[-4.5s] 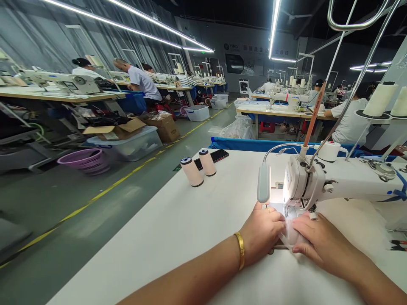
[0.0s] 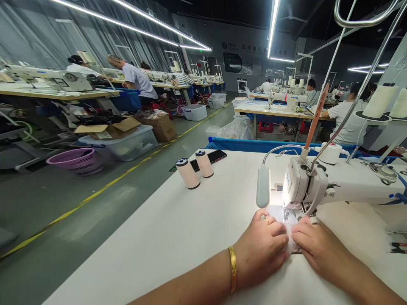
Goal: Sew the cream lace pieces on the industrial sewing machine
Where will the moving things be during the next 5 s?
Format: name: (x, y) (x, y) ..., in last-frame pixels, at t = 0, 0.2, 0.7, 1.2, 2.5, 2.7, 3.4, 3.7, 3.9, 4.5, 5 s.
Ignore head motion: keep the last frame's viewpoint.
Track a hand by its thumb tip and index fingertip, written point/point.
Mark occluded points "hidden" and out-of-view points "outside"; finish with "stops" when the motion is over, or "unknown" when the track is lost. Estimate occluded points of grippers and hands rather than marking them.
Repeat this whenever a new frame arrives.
sheer cream lace piece: (290, 232) (290, 232) (288, 228) (289, 231) (287, 215) (287, 216) (253, 242) (250, 241) (249, 241) (250, 240) (268, 252)
left hand: (285, 251)/(286, 249) (285, 250)/(286, 248) (285, 250)/(282, 243) (283, 252)/(280, 250) (281, 226)/(281, 230) (281, 227)/(281, 223) (251, 212)/(243, 209) (257, 202)/(248, 206) (258, 200)/(248, 206) (253, 202)/(246, 201) (264, 229)/(263, 233)
right hand: (302, 242)/(296, 252) (303, 240)/(299, 251) (305, 236)/(298, 245) (303, 240)/(301, 252) (306, 229)/(288, 217) (305, 226)/(288, 216) (287, 257)/(270, 252) (287, 257)/(269, 250) (285, 258)/(269, 251) (282, 266)/(267, 263) (288, 292)/(284, 299)

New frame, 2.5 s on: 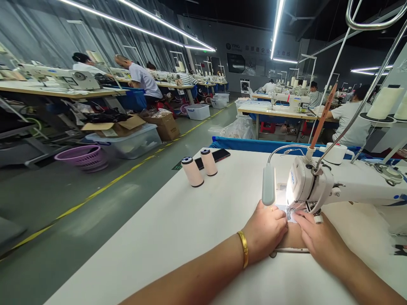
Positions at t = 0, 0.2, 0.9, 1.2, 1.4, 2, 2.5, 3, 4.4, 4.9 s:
sheer cream lace piece: (289, 214) (290, 216) (257, 240) (254, 239) (253, 238) (254, 238) (272, 250) (285, 242) stops
left hand: (284, 225)/(284, 229) (284, 226)/(284, 222) (254, 211)/(247, 208) (261, 200)/(251, 205) (262, 198)/(252, 205) (257, 201)/(250, 199) (267, 227)/(266, 232) (275, 233)/(273, 241) (281, 236)/(289, 238) (280, 240)/(289, 240)
right hand: (308, 229)/(291, 216) (308, 226)/(291, 216) (290, 255)/(273, 250) (290, 256)/(272, 247) (289, 256)/(272, 249) (286, 264)/(270, 261) (292, 289)/(287, 296) (289, 246)/(287, 237) (297, 241)/(298, 254) (296, 243)/(297, 254)

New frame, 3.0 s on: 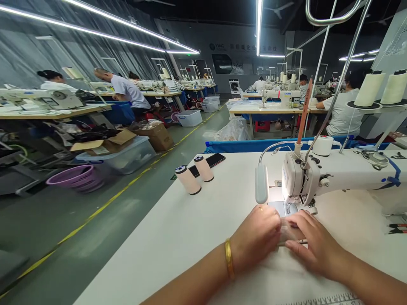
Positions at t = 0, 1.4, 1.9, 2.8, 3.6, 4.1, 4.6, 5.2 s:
left hand: (274, 229)/(273, 236) (280, 231)/(287, 231) (279, 234)/(287, 233) (279, 226)/(288, 230) (280, 228)/(285, 237) (285, 235)/(295, 227) (280, 234)/(285, 236) (281, 233)/(285, 236)
right hand: (288, 239)/(286, 230) (295, 234)/(297, 245) (295, 235)/(296, 246) (295, 234)/(297, 246) (296, 233)/(294, 238) (298, 233)/(294, 241) (298, 235)/(294, 243) (298, 236)/(295, 245)

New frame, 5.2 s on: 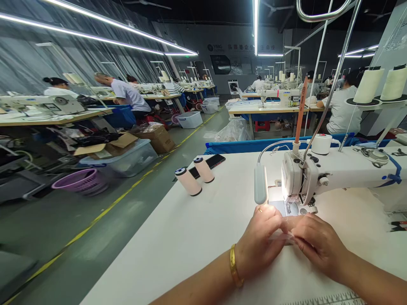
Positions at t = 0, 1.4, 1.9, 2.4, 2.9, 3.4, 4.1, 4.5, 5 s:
sheer cream lace piece: (286, 236) (290, 236) (290, 237) outside (293, 255) (293, 245) (295, 235) (295, 235) (293, 227)
left hand: (282, 233)/(286, 236) (283, 231)/(288, 237) (282, 228)/(285, 239) outside (285, 231)/(286, 235) (288, 227)/(286, 235) (289, 232)/(291, 224) (289, 231)/(292, 222) (280, 230)/(292, 223)
right hand: (298, 235)/(296, 244) (299, 236)/(297, 244) (299, 234)/(291, 237) outside (293, 224)/(297, 228) (298, 226)/(296, 235) (303, 216)/(294, 218) (304, 216)/(298, 221) (298, 241)/(303, 244)

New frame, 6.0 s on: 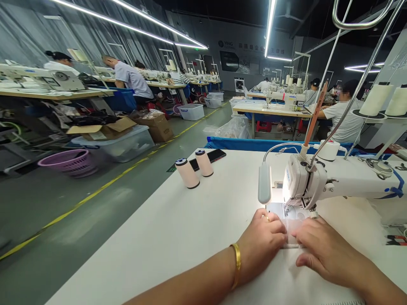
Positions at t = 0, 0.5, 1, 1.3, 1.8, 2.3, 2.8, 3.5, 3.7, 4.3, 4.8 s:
sheer cream lace piece: (291, 230) (291, 231) (289, 230) (289, 230) (287, 227) (286, 225) (286, 221) (288, 217) (285, 221) (287, 225) (287, 220)
left hand: (283, 237)/(288, 245) (284, 233)/(289, 239) (279, 233)/(286, 241) (278, 234)/(284, 242) (278, 228)/(284, 234) (280, 219)/(282, 227) (283, 222)/(281, 216) (281, 242)/(275, 240) (283, 243)/(280, 240) (281, 237)/(285, 234) (293, 229)/(286, 223)
right hand: (293, 257)/(300, 253) (291, 256)/(300, 247) (299, 236)/(295, 246) (297, 238)/(294, 244) (298, 232)/(292, 236) (298, 228)/(291, 229) (299, 227)/(290, 224) (303, 221)/(297, 215) (301, 231)/(286, 225) (300, 233)/(288, 236) (296, 221)/(292, 228)

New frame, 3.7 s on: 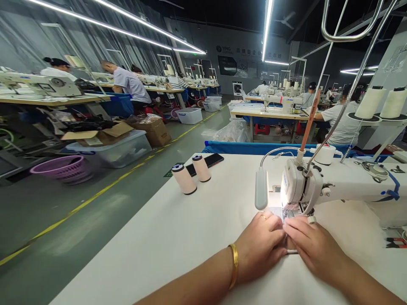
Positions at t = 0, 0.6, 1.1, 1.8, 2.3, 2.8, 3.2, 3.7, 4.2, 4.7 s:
sheer cream lace piece: (284, 226) (286, 230) (285, 225) (286, 229) (286, 230) (286, 227) (285, 222) (284, 222) (282, 216) (282, 216)
left hand: (282, 249)/(279, 246) (280, 243)/(284, 240) (292, 234)/(285, 228) (280, 234)/(284, 241) (290, 262)/(281, 247) (284, 243)/(281, 245) (279, 237)/(285, 238) (278, 238)/(286, 242) (279, 230)/(283, 233) (277, 220)/(279, 227)
right hand: (300, 236)/(285, 231) (299, 237)/(287, 242) (295, 225)/(290, 233) (294, 236)/(291, 243) (295, 236)/(287, 242) (295, 232)/(286, 235) (297, 230)/(286, 228) (296, 232)/(288, 237) (295, 227)/(285, 222) (295, 230)/(284, 224)

